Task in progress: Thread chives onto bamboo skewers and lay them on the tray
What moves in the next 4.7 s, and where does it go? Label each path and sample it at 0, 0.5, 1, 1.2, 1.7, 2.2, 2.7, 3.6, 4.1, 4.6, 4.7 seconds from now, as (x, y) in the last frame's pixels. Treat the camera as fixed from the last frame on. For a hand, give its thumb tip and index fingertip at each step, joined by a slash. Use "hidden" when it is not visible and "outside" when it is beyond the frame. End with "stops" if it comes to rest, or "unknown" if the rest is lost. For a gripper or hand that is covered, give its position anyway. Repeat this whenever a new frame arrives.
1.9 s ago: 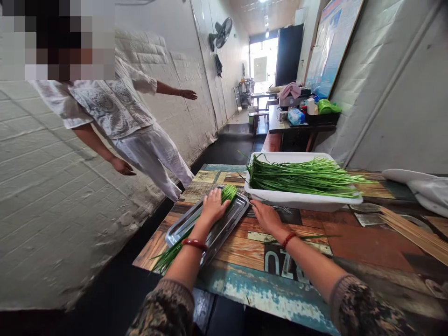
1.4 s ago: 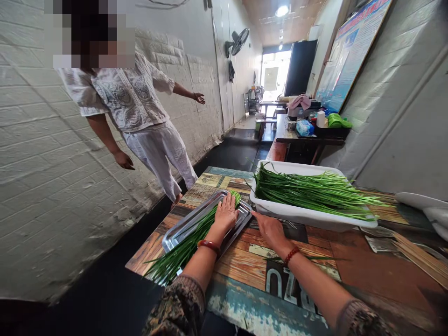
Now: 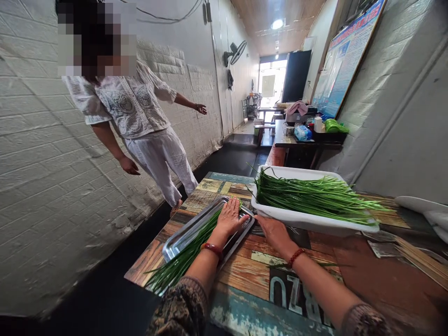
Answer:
skewered bunch of chives: (192, 246) (193, 243) (199, 231) stops
left hand: (248, 216)/(238, 201) (246, 214)/(237, 198) (246, 212)/(238, 196) (248, 220)/(241, 202) (235, 250)/(248, 233) (235, 243)/(243, 229) (296, 237)/(300, 230) (314, 233)/(315, 231) stops
right hand: (260, 223)/(254, 219) (262, 224)/(258, 219) (320, 262)/(314, 253) (331, 263)/(328, 264) (335, 260)/(322, 252) (335, 259)/(322, 251) (338, 253)/(326, 245) (329, 205)/(323, 182) (332, 206)/(328, 195) (340, 208)/(334, 200) (341, 206)/(335, 201)

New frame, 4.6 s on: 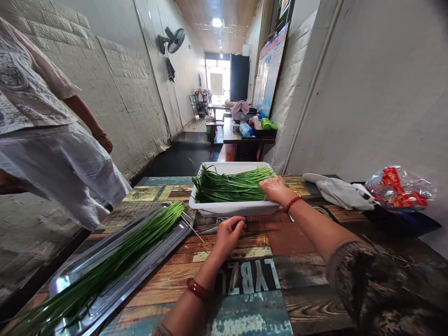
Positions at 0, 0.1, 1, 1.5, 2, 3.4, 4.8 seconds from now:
handful of loose chives: (238, 192) (238, 192) (224, 241) (227, 244) (217, 235) (223, 242) (238, 247)
left hand: (244, 222)/(247, 221) (244, 222)/(247, 221) (272, 291)/(281, 266) (259, 251)/(258, 219) (246, 236)/(247, 225) (257, 233)/(256, 227) (252, 244)/(249, 244)
right hand: (267, 195)/(263, 189) (267, 193)/(263, 190) (269, 245)/(257, 228) (284, 256)/(276, 223) (280, 232)/(271, 216) (295, 227)/(288, 224) (278, 261)/(269, 253)

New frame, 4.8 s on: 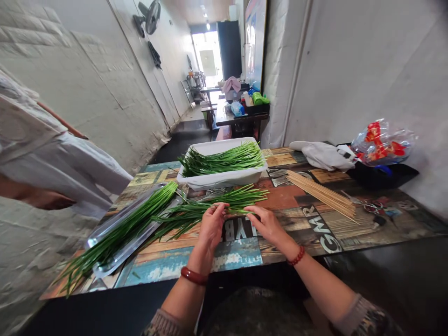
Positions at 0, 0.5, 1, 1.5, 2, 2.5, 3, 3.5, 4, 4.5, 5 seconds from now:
bamboo skewer: hidden hidden hidden hidden hidden hidden hidden (313, 202) (312, 207) (306, 225) (311, 224)
left hand: (225, 204)/(225, 206) (183, 203)/(177, 197) (234, 209)/(228, 191) (225, 212)/(220, 196) (236, 204)/(238, 190) (234, 205)/(234, 191) (231, 200)/(233, 192) (241, 206)/(245, 203) (240, 209)/(242, 205) (245, 211)/(247, 208) (247, 208)/(249, 208)
right hand: (250, 216)/(244, 211) (252, 213)/(249, 213) (237, 210)/(235, 193) (246, 218)/(242, 195) (256, 190)/(253, 180) (305, 190)/(303, 189) (303, 195)/(300, 195) (299, 196)/(299, 197) (297, 200)/(294, 195) (285, 216)/(282, 217) (288, 212)/(278, 202)

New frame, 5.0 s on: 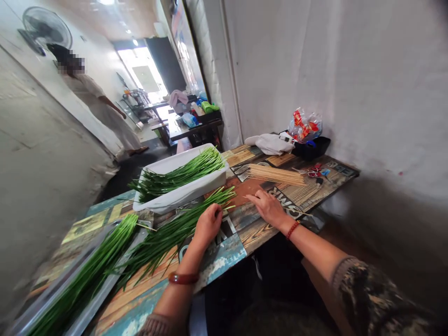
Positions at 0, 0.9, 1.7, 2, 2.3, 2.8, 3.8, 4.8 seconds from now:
bamboo skewer: (277, 204) (252, 229) (249, 226) stops
left hand: (221, 212)/(223, 212) (215, 204)/(216, 208) (219, 205)/(219, 208) stops
right hand: (257, 202)/(247, 196) (226, 206)/(223, 208) (223, 207)/(220, 211) (223, 207)/(220, 209) (223, 207)/(220, 209) (224, 208)/(219, 208) (224, 209)/(220, 209) (224, 208)/(222, 211)

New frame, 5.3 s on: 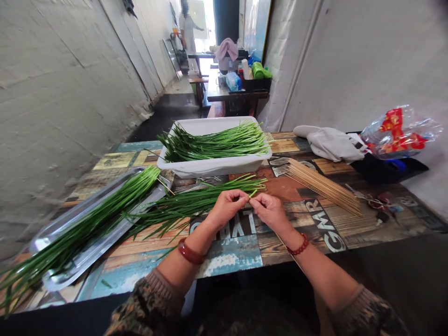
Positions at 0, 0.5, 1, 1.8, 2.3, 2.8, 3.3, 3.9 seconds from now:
bamboo skewer: (277, 235) (273, 230) (272, 231) (277, 238) (277, 241) (273, 236) (268, 231) (270, 233)
left hand: (251, 198)/(250, 204) (246, 191)/(245, 193) (248, 193)/(244, 199) (239, 194)/(241, 190) (239, 194)/(238, 196) (240, 192)/(242, 191) (243, 192)/(243, 193) (245, 192)/(245, 194)
right hand: (251, 200)/(254, 209) (252, 201)/(253, 197) (251, 203)/(249, 193) (255, 208)/(252, 201) (254, 207)/(252, 200) (250, 202)/(249, 194) (249, 199)/(250, 188) (249, 200)/(247, 193)

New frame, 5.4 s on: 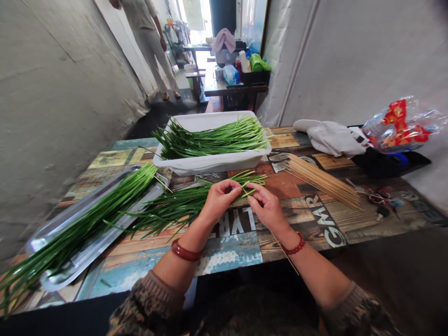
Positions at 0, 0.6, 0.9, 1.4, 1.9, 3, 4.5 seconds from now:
bamboo skewer: (270, 231) (270, 231) (270, 231) (270, 232) (270, 233) (268, 228) (277, 241)
single chive stalk: (199, 210) (199, 210) (199, 210) (199, 210) (199, 211) (199, 208) (199, 219)
single chive stalk: (196, 203) (196, 204) (196, 204) (197, 205) (197, 206) (198, 204) (197, 216)
left hand: (244, 188)/(242, 191) (244, 190)/(243, 193) (243, 191)/(241, 194) (243, 191)/(241, 194) (245, 194)/(242, 197) (249, 194)/(245, 202) (237, 191)/(238, 192)
right hand: (250, 198)/(245, 187) (250, 198)/(246, 189) (249, 198)/(247, 182) (250, 198)/(247, 184) (248, 198)/(248, 189) (249, 196)/(248, 183) (250, 201)/(250, 204)

